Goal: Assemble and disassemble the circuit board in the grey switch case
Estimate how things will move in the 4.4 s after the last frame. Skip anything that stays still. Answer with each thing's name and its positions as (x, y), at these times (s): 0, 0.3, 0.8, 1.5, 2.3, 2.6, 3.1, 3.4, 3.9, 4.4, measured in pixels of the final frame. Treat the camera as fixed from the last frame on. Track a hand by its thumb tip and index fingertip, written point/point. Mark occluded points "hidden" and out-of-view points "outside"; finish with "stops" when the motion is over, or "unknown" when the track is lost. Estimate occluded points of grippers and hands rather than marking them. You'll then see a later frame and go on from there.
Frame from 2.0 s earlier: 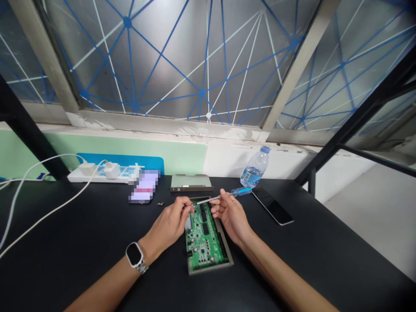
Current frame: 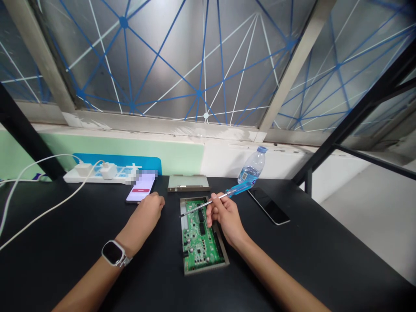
blue-handled screwdriver: (227, 194) (237, 191) (269, 185) (267, 184) (221, 203) (217, 193) stops
green circuit board: (201, 234) (201, 234) (203, 242) (205, 229) (193, 224) (190, 225) (200, 221) (209, 222) (200, 207) (193, 215)
grey switch case tray: (203, 236) (203, 236) (205, 244) (206, 232) (195, 227) (193, 229) (194, 227) (195, 229) (197, 235) (197, 235)
left hand: (159, 204)/(160, 211) (166, 204)/(165, 205) (214, 241)/(215, 230) (194, 209)/(196, 204) (177, 208)/(175, 209) (177, 206)/(176, 207) (179, 203)/(177, 198) (183, 199)/(179, 200) (191, 199)/(200, 197) (193, 206)/(197, 191)
right hand: (213, 194)/(213, 205) (220, 190)/(219, 201) (248, 178)/(243, 187) (248, 178)/(243, 188) (216, 209)/(221, 212) (189, 217)/(196, 217) (196, 210)/(200, 214) (208, 207)/(214, 215) (205, 199)/(210, 209) (199, 204)/(197, 212)

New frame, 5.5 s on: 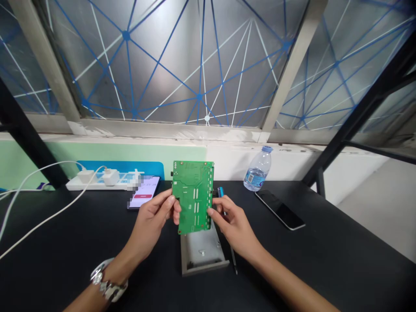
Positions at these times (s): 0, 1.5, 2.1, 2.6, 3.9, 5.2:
green circuit board: (193, 197) (186, 219) (187, 224) (184, 221) (183, 225) (183, 224)
left hand: (177, 198)/(181, 200) (178, 213)/(192, 201) (177, 212)/(199, 208) (187, 214)/(183, 194) unknown
right hand: (209, 210)/(207, 207) (201, 270)/(193, 208) (195, 279)/(185, 219) (196, 274)/(193, 235) (191, 288)/(192, 284) (191, 282)/(193, 282)

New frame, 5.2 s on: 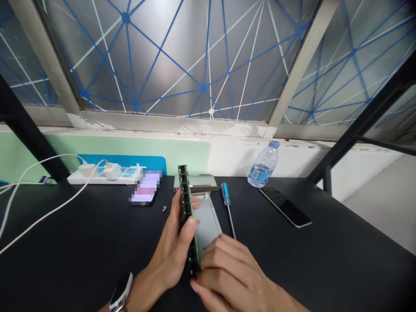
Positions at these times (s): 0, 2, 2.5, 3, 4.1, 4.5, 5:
green circuit board: (188, 220) (210, 222) (218, 213) (210, 205) (204, 217) (195, 198) (193, 218)
left hand: (190, 215)/(186, 190) (204, 229)/(182, 180) (189, 220)/(205, 189) (195, 231)/(202, 195) (190, 221)/(198, 209) (185, 203)/(183, 203) (185, 198)/(186, 199)
right hand: (198, 281)/(201, 282) (212, 234)/(205, 201) (228, 220)/(220, 252) (250, 197)/(226, 233) (238, 197)/(239, 219) (230, 199)/(221, 224) (215, 227)/(224, 222)

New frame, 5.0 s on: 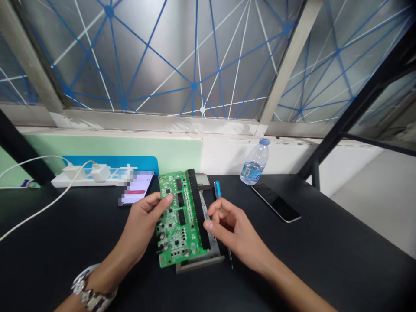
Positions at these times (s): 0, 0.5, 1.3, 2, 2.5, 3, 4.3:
green circuit board: (181, 218) (192, 226) (193, 225) (196, 212) (201, 200) (191, 214) (195, 226)
left hand: (174, 198)/(176, 199) (185, 209)/(187, 203) (186, 209)/(191, 196) (175, 201)/(171, 181) (178, 205)/(173, 214) (175, 200)/(172, 213) (197, 223)/(188, 199)
right hand: (203, 225)/(213, 220) (201, 224)/(205, 229) (196, 223)/(187, 222) (215, 207)/(205, 202) (231, 193)/(219, 225) (207, 213)/(213, 208) (201, 244)/(196, 231)

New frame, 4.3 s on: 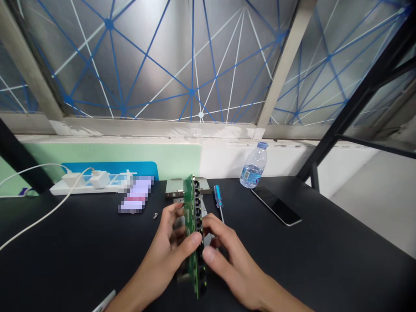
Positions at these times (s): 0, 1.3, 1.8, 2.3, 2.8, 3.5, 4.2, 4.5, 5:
green circuit board: (195, 233) (195, 218) (191, 213) (183, 225) (180, 228) (203, 220) (206, 243) (199, 219) (195, 209)
left hand: (197, 230)/(187, 205) (177, 206)/(185, 204) (193, 235)/(185, 205) (181, 232)/(189, 203) (170, 227)/(181, 205) (177, 222)/(189, 201) (172, 241)/(189, 212) (180, 232)/(189, 215) (187, 225)/(188, 205)
right hand: (202, 252)/(196, 238) (220, 220)/(211, 195) (207, 249)/(212, 192) (209, 283)/(204, 210) (197, 293)/(202, 211) (214, 211)/(213, 190) (223, 219)/(199, 214) (235, 198)/(205, 195) (193, 266)/(212, 198)

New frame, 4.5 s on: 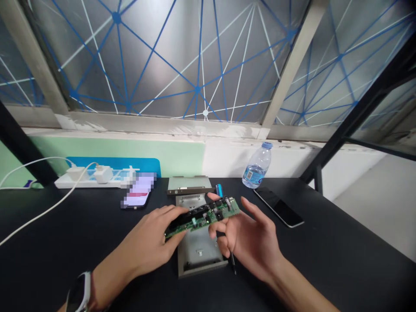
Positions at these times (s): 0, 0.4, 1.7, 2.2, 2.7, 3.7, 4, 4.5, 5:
green circuit board: (203, 217) (198, 207) (202, 210) (197, 215) (206, 220) (200, 210) (202, 209) (212, 220) (215, 228)
left hand: (183, 229)/(192, 212) (190, 222)/(191, 203) (189, 208)/(190, 210) (189, 210)/(184, 217) (203, 246)/(200, 214) (192, 214)/(193, 199) (193, 215)/(194, 196) (189, 220)/(197, 206) (190, 220)/(199, 206)
right hand: (239, 197)/(209, 194) (196, 263)/(216, 196) (221, 234)/(202, 197) (207, 225)/(213, 215) (208, 224)/(210, 234) (215, 216)/(218, 216) (220, 204)/(220, 204) (234, 211)/(226, 209) (240, 218)/(232, 214)

